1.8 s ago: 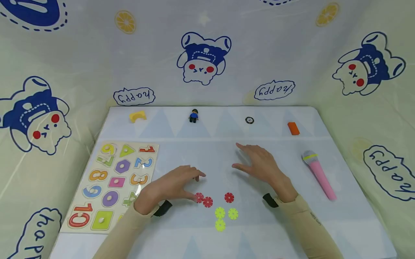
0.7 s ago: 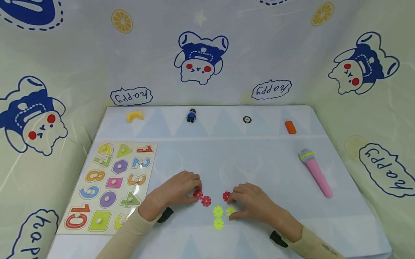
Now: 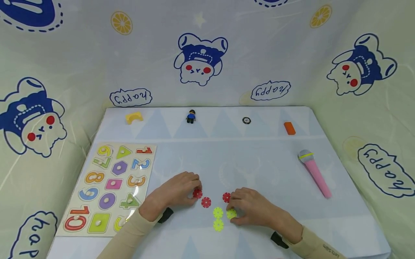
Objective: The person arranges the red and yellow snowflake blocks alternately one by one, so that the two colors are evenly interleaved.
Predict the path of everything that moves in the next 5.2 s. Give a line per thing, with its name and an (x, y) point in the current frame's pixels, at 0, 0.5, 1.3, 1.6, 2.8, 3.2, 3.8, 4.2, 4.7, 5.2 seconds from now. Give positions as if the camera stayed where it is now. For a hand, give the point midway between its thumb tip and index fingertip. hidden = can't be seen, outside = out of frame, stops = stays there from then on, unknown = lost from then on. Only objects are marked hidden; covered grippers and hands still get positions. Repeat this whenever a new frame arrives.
red snowflake block: (198, 194) (199, 193) (199, 188) (203, 156) (201, 144) stops
yellow snowflake block: (231, 214) (232, 214) (232, 214) (232, 214) (217, 146) (211, 142) stops
left hand: (196, 196) (197, 195) (197, 190) (202, 161) (202, 147) (201, 147) (202, 147) (207, 145) stops
right hand: (228, 218) (229, 218) (228, 218) (228, 218) (214, 148) (208, 144) (210, 146) (219, 178) (226, 206) (225, 204)

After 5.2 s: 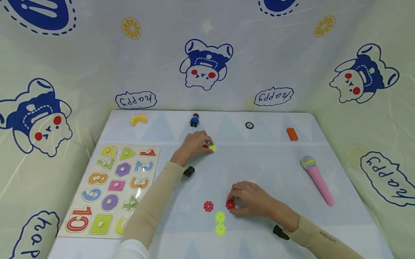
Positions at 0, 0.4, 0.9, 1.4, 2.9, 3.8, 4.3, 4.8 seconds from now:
red snowflake block: (230, 205) (225, 173) (220, 147) stops
right hand: (228, 208) (224, 176) (218, 149) (217, 149) (215, 189) (207, 218) (208, 216) (210, 213)

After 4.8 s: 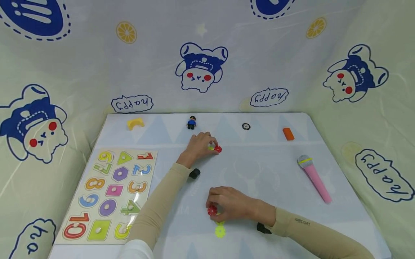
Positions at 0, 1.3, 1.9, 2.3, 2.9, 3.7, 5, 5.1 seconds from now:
red snowflake block: (212, 210) (216, 200) stops
yellow snowflake block: (220, 222) (220, 222) (220, 220) (220, 212) (226, 149) stops
left hand: (216, 151) (217, 150) (217, 150) (216, 150) (216, 150) (221, 149) (225, 150) (225, 150)
right hand: (208, 215) (214, 206) (218, 225) (219, 213) (225, 151) (216, 181) (215, 203) (216, 203)

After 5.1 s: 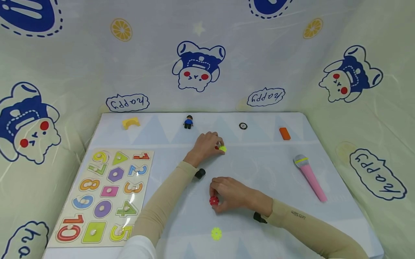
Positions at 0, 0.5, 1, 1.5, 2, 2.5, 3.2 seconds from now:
red snowflake block: (214, 201) (222, 178) (231, 148) stops
yellow snowflake block: (217, 234) (217, 234) (217, 234) (217, 234) (217, 234) (216, 232) (226, 194)
right hand: (213, 203) (221, 181) (228, 150) (217, 190) (209, 239) (214, 238) (224, 198)

